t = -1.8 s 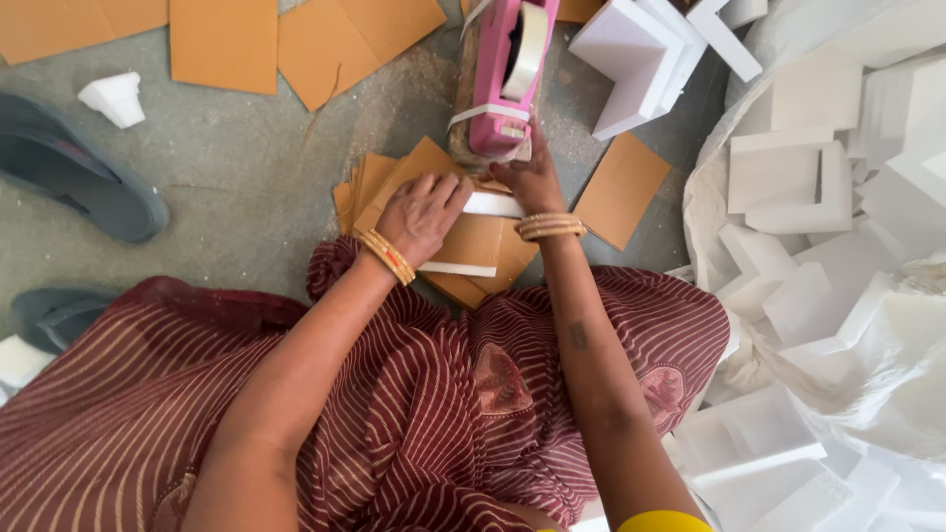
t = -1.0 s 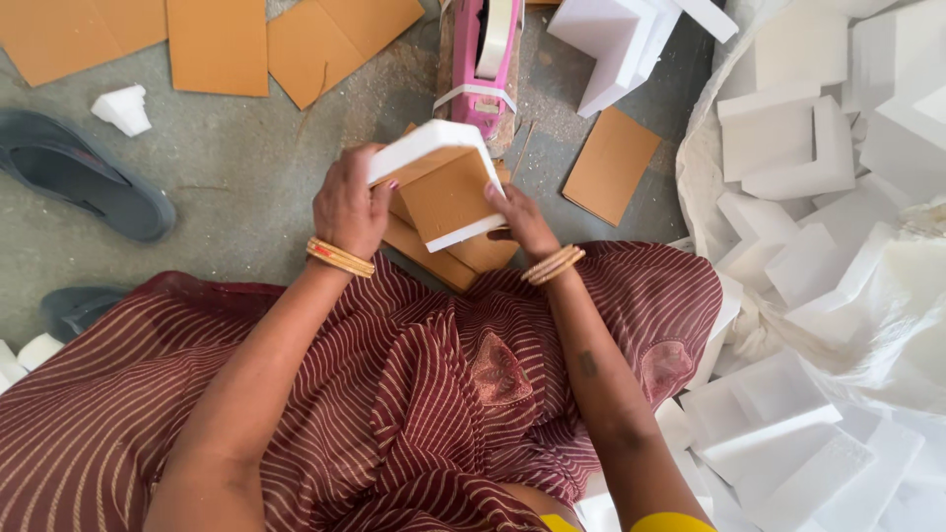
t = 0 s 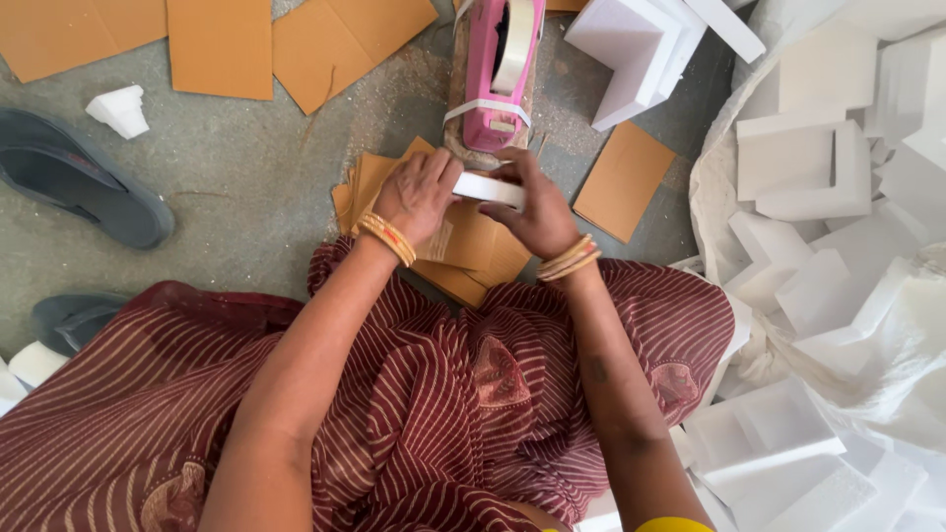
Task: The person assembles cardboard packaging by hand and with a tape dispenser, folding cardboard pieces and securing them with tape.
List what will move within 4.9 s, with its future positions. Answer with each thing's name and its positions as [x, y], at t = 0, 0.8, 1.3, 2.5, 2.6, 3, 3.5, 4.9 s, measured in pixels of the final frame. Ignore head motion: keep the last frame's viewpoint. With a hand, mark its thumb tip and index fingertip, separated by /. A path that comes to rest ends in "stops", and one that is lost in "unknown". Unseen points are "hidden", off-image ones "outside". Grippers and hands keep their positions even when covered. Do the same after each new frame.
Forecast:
white foam corner covered with brown cardboard: [466, 211] [469, 205] [466, 202] [469, 215] [469, 222] [463, 249] [445, 213] [469, 200]
left hand: [456, 199]/[453, 167] [454, 193]/[449, 163] [447, 189]/[450, 161] [454, 204]/[459, 178] [454, 205]/[458, 180] [439, 244]/[451, 220] [420, 215]/[387, 195] [462, 199]/[446, 149]
right hand: [484, 209]/[501, 159] [479, 224]/[476, 224] [478, 194]/[501, 204] [498, 155]/[528, 112] [499, 164]/[529, 118] [489, 217]/[507, 181] [483, 251]/[497, 212] [497, 200]/[495, 207]

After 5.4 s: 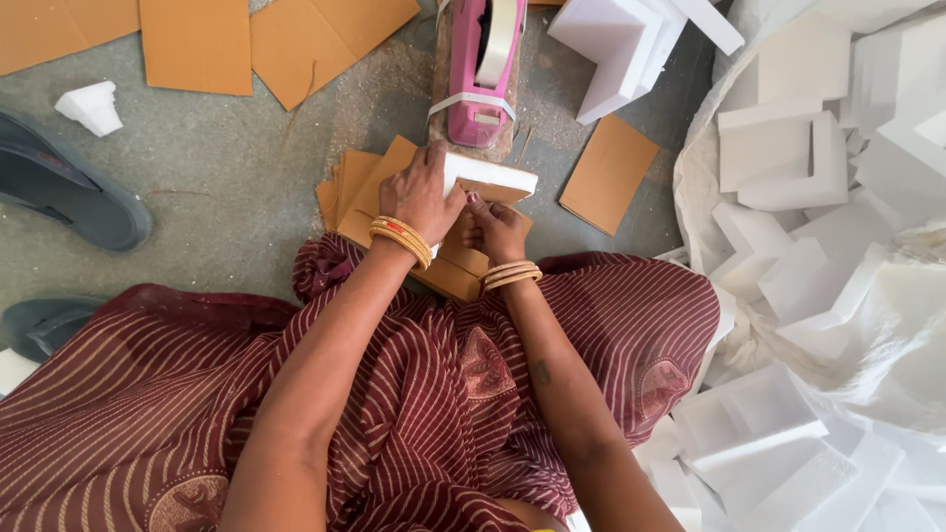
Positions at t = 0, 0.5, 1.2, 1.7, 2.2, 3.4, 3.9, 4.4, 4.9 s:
white foam corner covered with brown cardboard: [473, 188] [472, 189] [463, 197] [468, 238] [456, 234] hidden hidden hidden hidden
white L-shaped foam corner: [600, 49] [600, 49] [600, 49] [600, 49] [600, 49] [600, 49] [615, 37] [648, 87] [461, 261]
large creased brown cardboard sheet: hidden [447, 207] [447, 207] [447, 207] [447, 207] [447, 207] [447, 207] [448, 220] [428, 214]
left hand: [457, 186]/[439, 137] [451, 186]/[435, 150] [453, 200]/[440, 164] [460, 249]/[458, 216] [432, 251]/[436, 212] [382, 242]/[377, 205] [395, 228]/[387, 189] [413, 223]/[398, 176] [402, 227]/[374, 177]
right hand: [475, 199]/[470, 214] [505, 215]/[507, 221] [484, 139]/[507, 92] [481, 211]/[507, 160] [485, 193]/[486, 194] outside [621, 89]/[659, 83] [694, 150]/[692, 138] [529, 245]/[524, 241]

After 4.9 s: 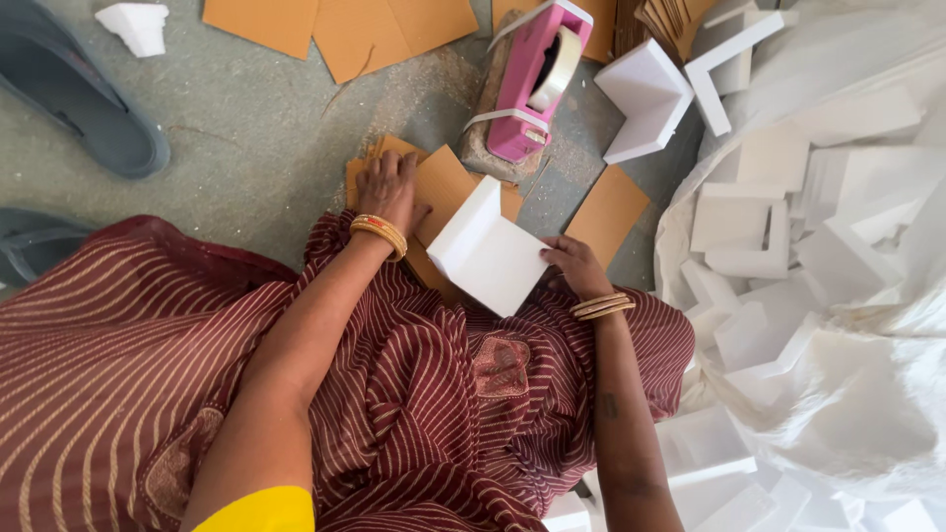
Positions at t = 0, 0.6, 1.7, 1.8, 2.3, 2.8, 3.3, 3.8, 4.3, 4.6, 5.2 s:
white L-shaped foam corner: [485, 251] [473, 257] [492, 226] [492, 225] [491, 223] [499, 227] [491, 224] [500, 218] [473, 197] [487, 202] [493, 208]
large creased brown cardboard sheet: [451, 204] [451, 204] [459, 182] [457, 180] [458, 179] [464, 185] [454, 195] [479, 186] [464, 173] [479, 168] [486, 170]
left hand: [427, 209]/[413, 153] [425, 202]/[396, 157] [403, 170]/[397, 150] [407, 167]/[398, 146] [433, 154]/[418, 123] [438, 192]/[433, 157] [481, 239]/[444, 182] [452, 233]/[460, 192] [414, 221]/[406, 191] [434, 199]/[434, 167] [458, 184]/[476, 157]
right hand: [546, 250]/[539, 246] [502, 261]/[521, 240] [517, 225]/[527, 213] [516, 224]/[527, 215] [516, 225]/[526, 214] [523, 229]/[533, 218] [512, 222]/[523, 208] [512, 231]/[531, 208] [489, 227]/[510, 191] [496, 220]/[504, 202] [598, 216]/[634, 174]

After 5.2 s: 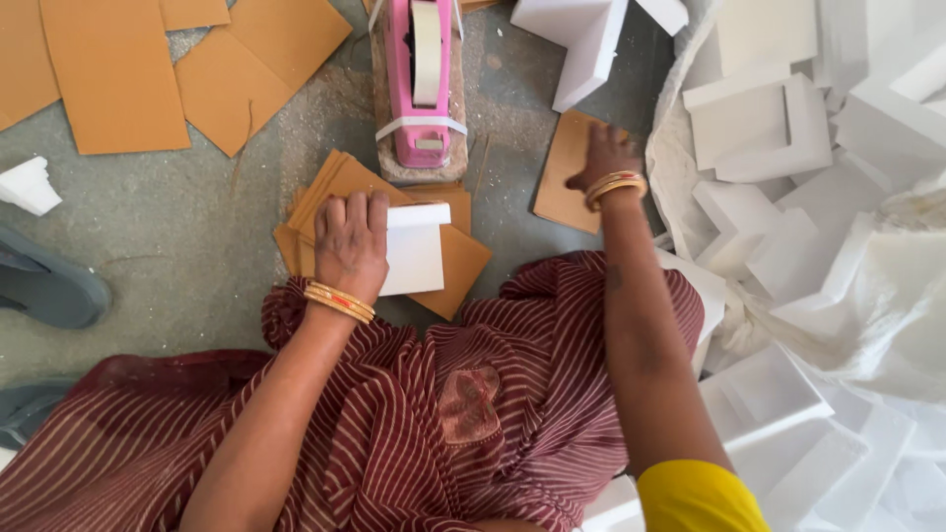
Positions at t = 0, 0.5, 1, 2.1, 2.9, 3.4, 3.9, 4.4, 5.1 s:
white L-shaped foam corner: [411, 244] [413, 234] [408, 233] [412, 216] [420, 217] [422, 220] [419, 216] [430, 214] [427, 217]
large creased brown cardboard sheet: [396, 201] hidden hidden hidden hidden [429, 193] [420, 187] [435, 188] [435, 186]
small folded brown cardboard piece: [573, 174] [578, 166] [583, 192] [410, 261] [412, 254] [412, 264] [416, 262] stops
white L-shaped foam corner: [575, 37] [575, 32] [605, 91] stops
left hand: [371, 227]/[377, 193] [373, 219]/[379, 185] [384, 213]/[384, 187] [388, 224]/[385, 178] [399, 220]/[389, 196] [408, 229]/[408, 191] [411, 221]/[377, 190] [416, 217]/[403, 181] [417, 218]/[405, 188]
right hand: [566, 185]/[595, 125] [577, 179]/[617, 120] [634, 197]/[648, 177] [430, 225]/[420, 182] [420, 256]/[430, 223] [438, 226]/[450, 195] [434, 225]/[454, 191] [436, 220]/[453, 188] [455, 106]/[452, 124]

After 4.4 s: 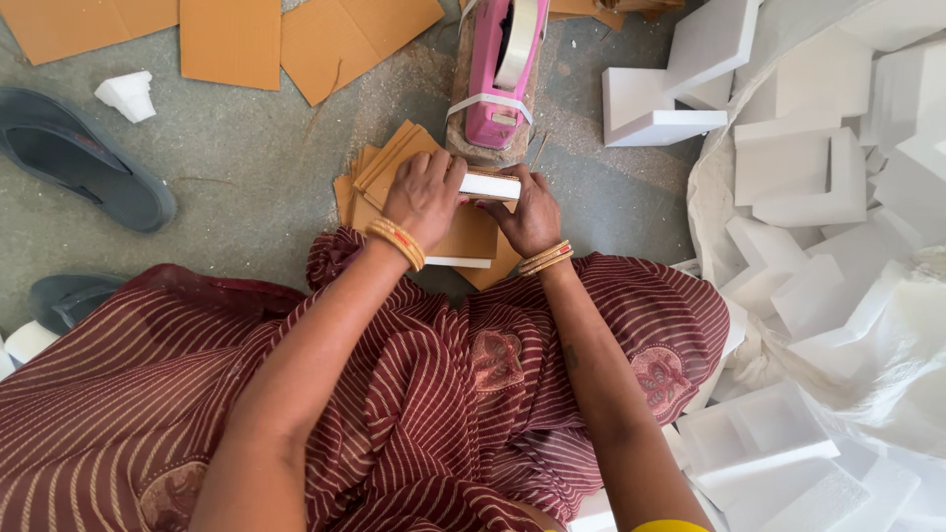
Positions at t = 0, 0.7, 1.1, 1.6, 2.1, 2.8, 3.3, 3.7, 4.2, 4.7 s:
white L-shaped foam corner: [476, 197] [474, 197] [475, 201] [479, 203] [476, 211] [476, 221] [467, 232] [452, 192] [468, 198] [477, 201]
large creased brown cardboard sheet: [485, 173] [487, 169] [488, 174] [490, 178] [483, 185] [468, 191] [472, 206] hidden hidden hidden
small folded brown cardboard piece: [467, 231] [468, 227] [464, 231] [467, 236] [467, 238] [470, 243] [463, 259] [452, 194] [470, 231] [474, 234]
left hand: [464, 196]/[459, 160] [464, 197]/[460, 166] [467, 200]/[463, 171] [462, 201]/[462, 172] [443, 208]/[463, 177] [448, 216]/[461, 192] [433, 216]/[450, 199] [413, 210]/[384, 210] [454, 210]/[455, 174] [462, 195]/[462, 170]
right hand: [480, 204]/[501, 176] [518, 99]/[512, 116] [482, 224]/[481, 227] [484, 210]/[516, 205] [502, 151]/[522, 110] [496, 192]/[524, 141] [499, 191]/[500, 183] [489, 243]/[504, 203] [498, 205]/[489, 161] [508, 180]/[519, 153]

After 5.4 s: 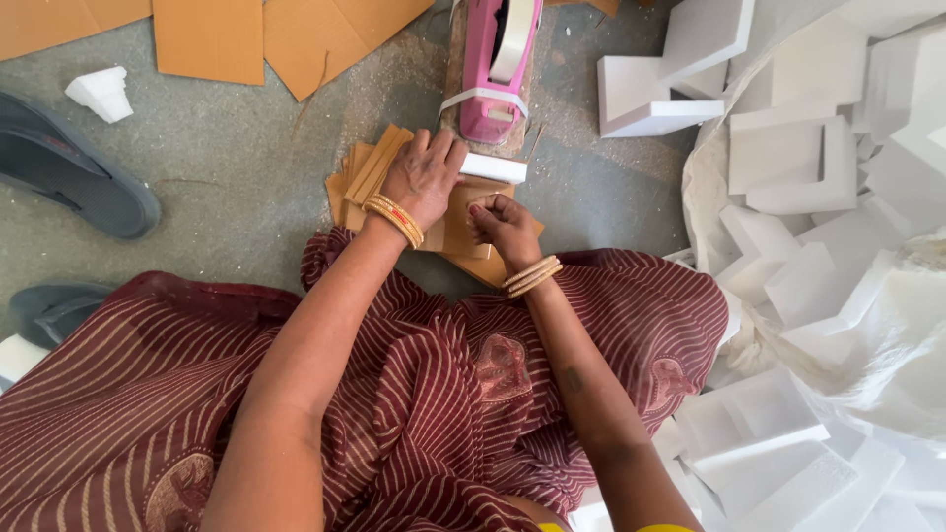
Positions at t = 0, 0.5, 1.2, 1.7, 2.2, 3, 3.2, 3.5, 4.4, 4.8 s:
white L-shaped foam corner: [473, 183] [476, 184] [470, 207] [469, 204] [465, 232] [463, 195] [469, 187] [477, 187] stops
large creased brown cardboard sheet: hidden hidden [473, 178] [472, 194] [470, 209] [484, 186] [487, 180] [494, 169] hidden hidden
small folded brown cardboard piece: [460, 220] [464, 224] [463, 237] [464, 237] [461, 259] [473, 215] [474, 211] [482, 207] [487, 194] [484, 198]
left hand: [459, 179]/[456, 154] [456, 181]/[458, 158] [438, 201]/[453, 178] [439, 202]/[459, 174] [438, 219]/[455, 196] [454, 212]/[449, 147] [453, 191]/[453, 146] [452, 187]/[448, 146] stops
right hand: [477, 209]/[474, 212] [478, 194]/[508, 196] [503, 165]/[529, 127] [490, 155]/[521, 105] [482, 192]/[511, 144] [486, 223]/[492, 178] [488, 221]/[495, 177] [529, 103]/[526, 110] [476, 202]/[477, 211] [501, 215]/[507, 223]

